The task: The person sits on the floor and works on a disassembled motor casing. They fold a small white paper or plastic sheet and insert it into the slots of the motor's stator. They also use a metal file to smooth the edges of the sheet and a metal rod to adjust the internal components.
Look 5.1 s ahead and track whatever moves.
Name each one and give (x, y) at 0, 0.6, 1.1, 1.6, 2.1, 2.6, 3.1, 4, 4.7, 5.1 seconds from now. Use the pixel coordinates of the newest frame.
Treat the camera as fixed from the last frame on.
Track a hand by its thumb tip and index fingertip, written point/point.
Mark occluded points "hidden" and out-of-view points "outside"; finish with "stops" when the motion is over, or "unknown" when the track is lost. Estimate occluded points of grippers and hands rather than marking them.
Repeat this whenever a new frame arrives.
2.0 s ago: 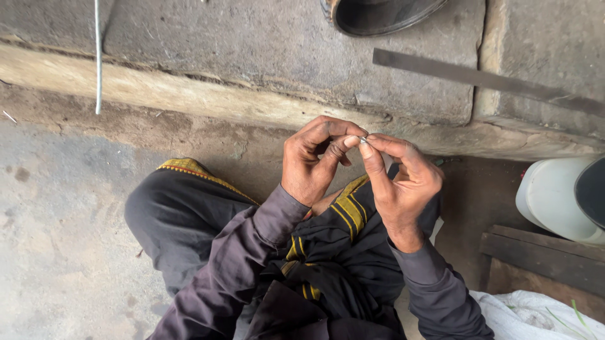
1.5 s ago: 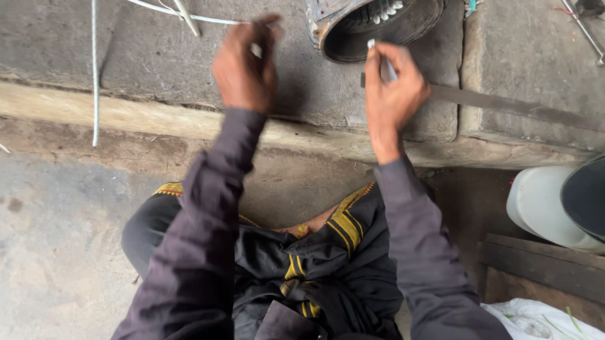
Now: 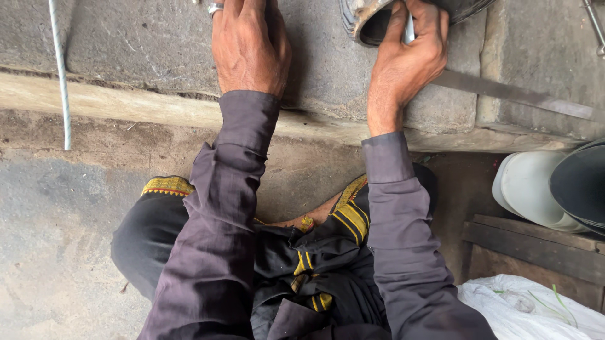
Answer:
right hand: (400, 5)/(409, 6) outside (404, 1)/outside (403, 29)/(424, 2) (405, 16)/(427, 4) (404, 12)/outside (404, 12)/(424, 7) (405, 15)/(429, 7) (400, 12)/outside (401, 13)/outside

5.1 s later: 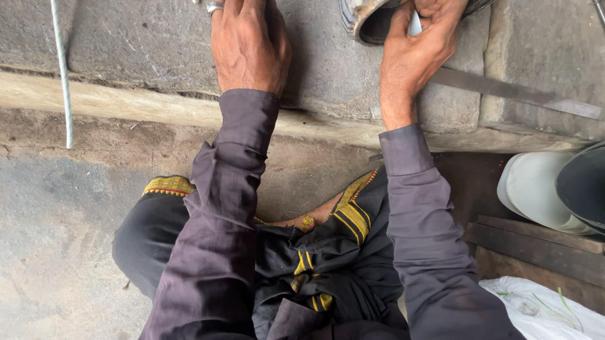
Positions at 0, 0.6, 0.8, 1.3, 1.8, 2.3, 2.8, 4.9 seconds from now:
folded white insulation strip: (415, 23) (403, 24) (411, 26) (412, 25) (417, 36) (419, 39) (417, 38) hidden
left hand: (270, 7)/outside (269, 7)/outside (270, 5)/(261, 3) (268, 6)/(262, 3) (271, 15)/(259, 3) (270, 19)/(258, 5) (270, 21)/(259, 9) unknown
right hand: (406, 6)/outside (366, 14)/(434, 9) (393, 15)/(419, 14) (401, 10)/(418, 2) (407, 23)/(419, 16) (397, 27)/(423, 34) (393, 36)/(420, 37) (405, 39)/(426, 38)

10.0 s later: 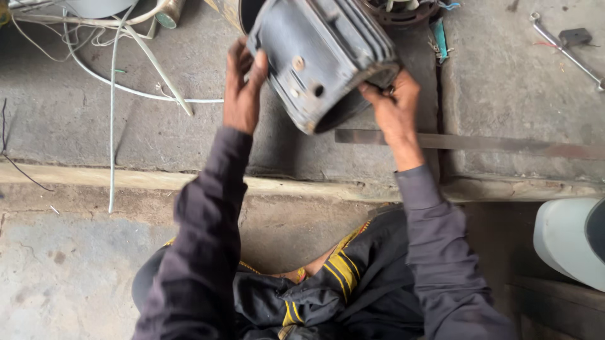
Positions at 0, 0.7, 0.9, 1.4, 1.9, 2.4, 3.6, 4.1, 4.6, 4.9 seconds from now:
grey finned motor casing: (321, 59) (310, 52) (332, 61) (341, 51) (346, 50) (352, 51) (347, 52) (416, 44) (362, 39) (362, 40)
left hand: (262, 59)/(245, 34) (292, 120)/(274, 107) (297, 133)/(287, 114) (298, 108)/(289, 72) (299, 112)/(296, 71) (295, 112)/(292, 71) (296, 111)/(288, 71) (307, 124)/(298, 94) (379, 181)/(335, 131) (380, 184)/(336, 130)
right hand: (363, 86)/(372, 69) (443, 81)/(424, 64) (438, 61)/(417, 48) (436, 35)/(416, 34) (438, 37)/(420, 31) (457, 35)/(432, 31) (445, 37)/(420, 33) (472, 57)/(462, 33) (395, 71)/(415, 58) (399, 70)/(413, 61)

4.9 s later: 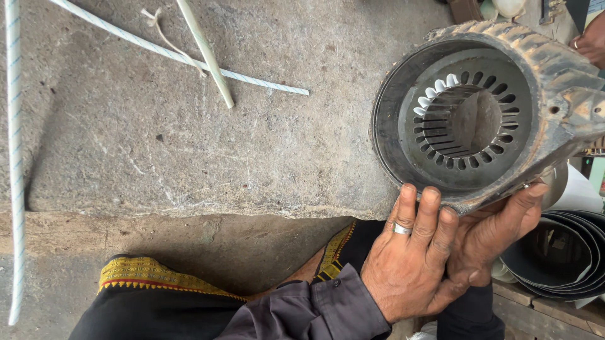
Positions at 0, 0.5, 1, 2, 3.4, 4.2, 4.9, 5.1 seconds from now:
grey finned motor casing: (487, 115) (530, 175) (579, 285) (470, 212) outside stops
white insulation strip: hidden hidden hidden (346, 262) (305, 280) (227, 266) stops
left hand: (468, 280)/(438, 214) (458, 278)/(406, 172) (423, 254)/(449, 214) (344, 178)/(375, 117) outside/(287, 310) (227, 261)/(214, 253) (228, 266)/(217, 253) (230, 267)/(219, 255)
right hand: (551, 194)/(516, 159) (478, 232)/(472, 224) (353, 299)/(348, 288) (343, 268)/(351, 263) (306, 289)/(308, 268) (235, 255)/(226, 244) stops

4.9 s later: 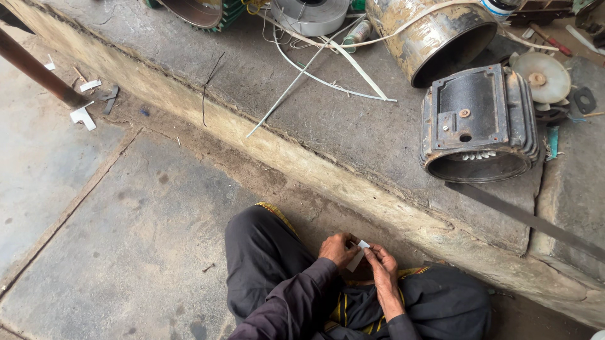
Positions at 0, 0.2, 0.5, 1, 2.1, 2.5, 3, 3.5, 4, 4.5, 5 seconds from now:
white insulation strip: (357, 256) (358, 255) (359, 257) (361, 256) (393, 261) (396, 265) (397, 267) (391, 270) (391, 262) (388, 260) (387, 266)
left hand: (359, 248)/(355, 242) (360, 248)/(355, 242) (361, 247)/(357, 240) (363, 242)/(361, 237) (393, 254)/(394, 242) (393, 258)/(395, 243) (393, 255)/(393, 246) (389, 256)/(391, 248) (389, 254)/(390, 246) (388, 249)/(388, 238) (389, 253)/(389, 244)
right hand: (365, 247)/(362, 242) (366, 245)/(363, 241) (367, 247)/(365, 241) (368, 250)/(368, 243) (401, 254)/(402, 244) (404, 254)/(408, 246) (405, 252)/(409, 245) (398, 258)/(399, 254) (399, 258)/(399, 247) (396, 255)/(399, 246) (396, 258)/(396, 251)

